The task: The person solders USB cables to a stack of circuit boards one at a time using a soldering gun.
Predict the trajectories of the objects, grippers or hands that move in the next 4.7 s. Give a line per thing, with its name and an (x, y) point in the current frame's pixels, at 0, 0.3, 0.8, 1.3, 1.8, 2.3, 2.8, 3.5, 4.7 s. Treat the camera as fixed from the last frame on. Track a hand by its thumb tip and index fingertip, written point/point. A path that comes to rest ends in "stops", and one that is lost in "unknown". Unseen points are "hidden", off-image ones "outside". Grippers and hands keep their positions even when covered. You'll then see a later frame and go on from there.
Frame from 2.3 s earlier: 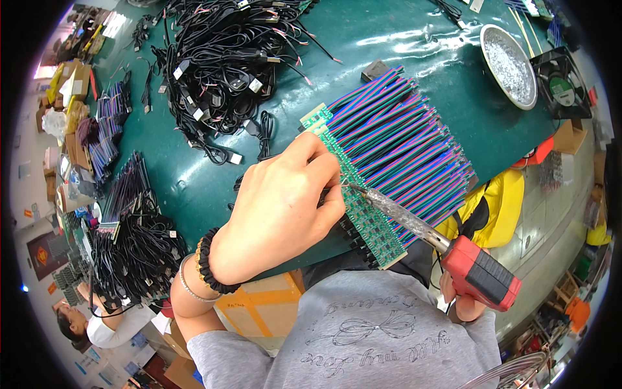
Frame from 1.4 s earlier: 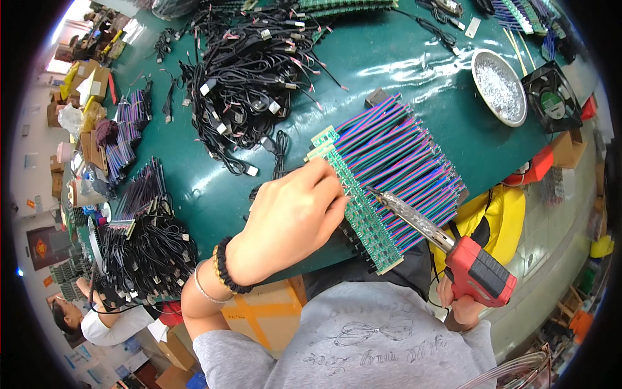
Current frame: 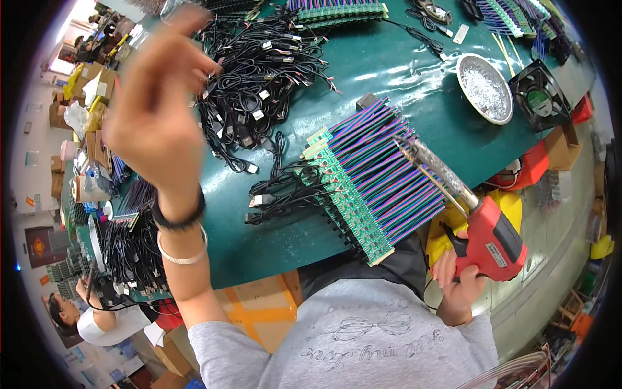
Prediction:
red soldering gun: (484, 224) (437, 195) (417, 197) (473, 244) (465, 264) (473, 272) (472, 262) (465, 276) (459, 261)
black USB cable: (202, 83) (271, 249) (375, 251) (331, 199) (335, 199) (337, 198) (252, 220) stops
left hand: (194, 64)/(201, 37) (348, 238)/(359, 231) (354, 256)/(366, 241) (327, 195)/(328, 190) (327, 197)/(329, 191) (328, 196)/(329, 190) (331, 199)/(333, 192) (336, 205)/(334, 199) (337, 202)/(335, 198)
right hand: (467, 269)/(458, 227) (401, 247)/(408, 219) (383, 259)/(392, 226) (442, 307)/(432, 269) (448, 303)/(445, 295) (451, 300)/(453, 306) (470, 315)/(444, 265) (449, 303)/(446, 305) (440, 295)/(441, 291)

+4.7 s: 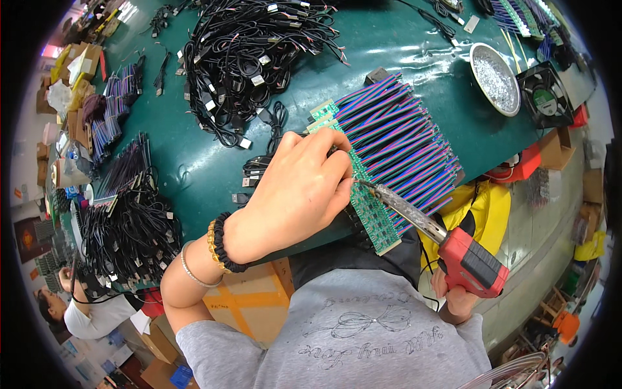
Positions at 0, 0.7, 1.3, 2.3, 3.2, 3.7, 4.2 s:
red soldering gun: (460, 251) (491, 230) (487, 225) (479, 268) (464, 267) stops
black USB cable: (243, 198) (278, 187) (278, 187) (278, 187) hidden hidden hidden
black USB cable: hidden hidden outside (348, 197) (349, 190) (347, 185) (345, 180)
left hand: (343, 182)/(343, 177) (329, 106)/(338, 94) outside (344, 195)/(339, 191) (329, 183)/(337, 182) unknown
right hand: (441, 284)/(440, 280) (486, 283)/(463, 234) (482, 270)/(462, 226) (479, 326)/(452, 266) (451, 302)/(446, 289) (453, 298)/(448, 299) (454, 306)/(448, 300)

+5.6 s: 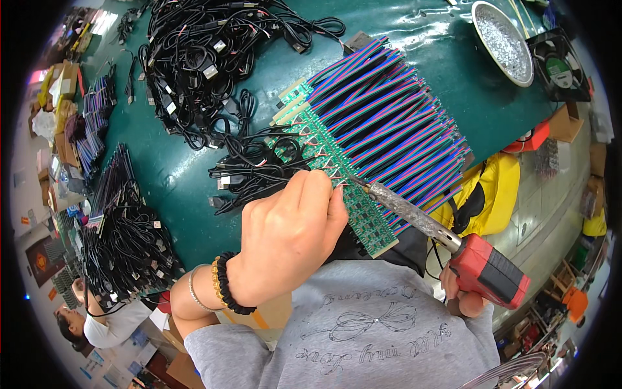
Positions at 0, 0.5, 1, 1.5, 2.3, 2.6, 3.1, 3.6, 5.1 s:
red soldering gun: (474, 257) (469, 257) (479, 255) (484, 261) (474, 263) (478, 256) (498, 244) (507, 224) (394, 184)
black USB cable: (335, 185) (337, 183) (337, 184) (336, 189) (337, 190) (339, 189) (343, 186) (287, 214) hidden
left hand: (337, 194)/(320, 204) (337, 193)/(320, 204) (333, 191)/(318, 203) (339, 195)/(321, 204) (339, 195)/(323, 205) (339, 194)/(323, 205) (340, 190)/(323, 204) (241, 206)/(225, 187) (342, 278)/(363, 265)
right hand: (463, 298)/(455, 290) (458, 293)/(453, 279) (453, 301)/(455, 287) (462, 305)/(456, 286) (455, 297)/(455, 295) (460, 300)/(451, 287) (492, 306)/(462, 244) (504, 281)/(474, 225) (386, 262)/(396, 217)

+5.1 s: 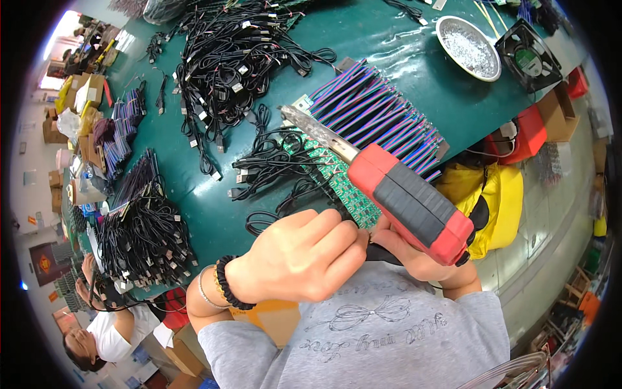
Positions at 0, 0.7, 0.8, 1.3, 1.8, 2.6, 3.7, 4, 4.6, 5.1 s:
red soldering gun: (379, 173) (434, 157) (418, 160) (446, 182) (486, 248) (482, 255) (470, 255) (475, 255) (484, 227) (495, 211)
black USB cable: (275, 216) (295, 203) (296, 203) (347, 213) (333, 186) (339, 181) (326, 188) (324, 188) (306, 189) (293, 200)
left hand: (339, 254)/(355, 237) (361, 240)/(366, 231) (361, 240)/(365, 231) (337, 217)/(344, 208) (324, 183)/(328, 176) (326, 180)/(330, 173) (328, 183)/(328, 178) (329, 184)/(326, 178) (322, 187)/(321, 181) (309, 64)/(322, 50)
right hand: (380, 244)/(383, 200) (396, 227)/(399, 198) (387, 230)/(384, 224) (400, 244)/(397, 221) (485, 318)/(461, 275) (458, 287)/(459, 285) (453, 296)/(449, 290) (454, 298)/(455, 290) (486, 290)/(453, 233) (497, 258)/(463, 215)

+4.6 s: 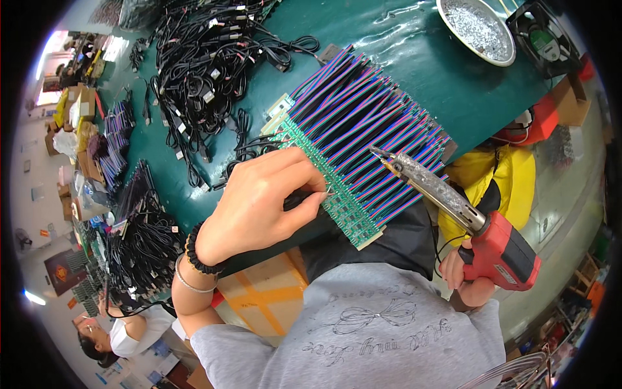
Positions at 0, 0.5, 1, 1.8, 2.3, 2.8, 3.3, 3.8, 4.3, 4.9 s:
red soldering gun: (493, 236) (506, 218) (507, 208) (449, 195) (497, 258) (481, 266) (485, 264) (493, 257) (503, 256) (503, 258)
black USB cable: (296, 197) (283, 210) (283, 210) (283, 210) hidden hidden hidden hidden hidden hidden
black USB cable: (300, 45) (307, 48) (302, 101) (372, 268) (313, 212) (317, 214) (317, 213) (328, 191) (322, 187) (329, 212)
left hand: (313, 196)/(310, 191) (292, 54)/(305, 38) (296, 93)/(298, 68) (345, 261)/(356, 260) (321, 202)/(317, 198) (324, 204)/(319, 200) (323, 203)/(319, 199) (317, 203)/(332, 200) (325, 203)/(333, 196) (327, 213)/(333, 203)
right hand: (489, 305)/(459, 240) (503, 274)/(472, 219) (471, 253)/(476, 208) (399, 256)/(399, 228) (481, 324)/(462, 255) (453, 316)/(453, 297) (455, 303)/(456, 298) (481, 324)/(458, 264) (490, 312)/(475, 253) (489, 317)/(476, 255)

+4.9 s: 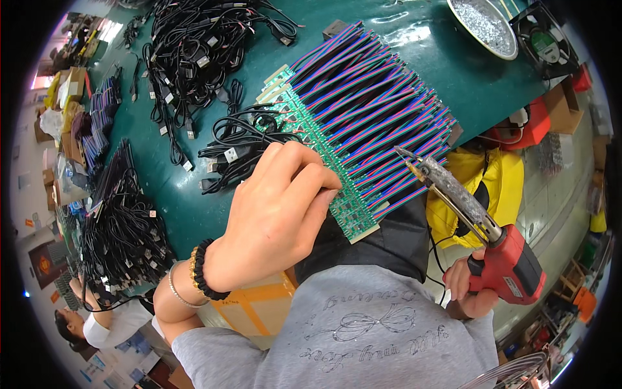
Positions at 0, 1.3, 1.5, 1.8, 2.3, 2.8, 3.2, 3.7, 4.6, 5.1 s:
red soldering gun: (505, 249) (476, 259) (478, 261) (477, 262) (482, 262) (485, 250) (509, 227) (504, 210) (424, 193) (428, 191)
black USB cable: (326, 193) (323, 201) (322, 200) (321, 200) (325, 204) (321, 205) (286, 195) stops
black USB cable: hidden hidden hidden hidden hidden hidden hidden (178, 192) (374, 254) (375, 256)
left hand: (322, 196)/(330, 183) (330, 191)/(327, 187) (328, 190)/(325, 188) (328, 190)/(330, 182) (328, 189)/(325, 188) (328, 188)/(325, 187) (269, 159)/(265, 154) (177, 165)/(160, 160) (369, 255)/(369, 251) (370, 256)/(369, 254)
right hand: (493, 311)/(476, 247) (453, 311)/(451, 299) (448, 308)/(449, 295) (458, 321)/(454, 293) (454, 324)/(456, 284) (487, 318)/(458, 244) (504, 290)/(474, 229) (505, 272)/(472, 207) (376, 262)/(379, 243) (381, 265)/(379, 252)

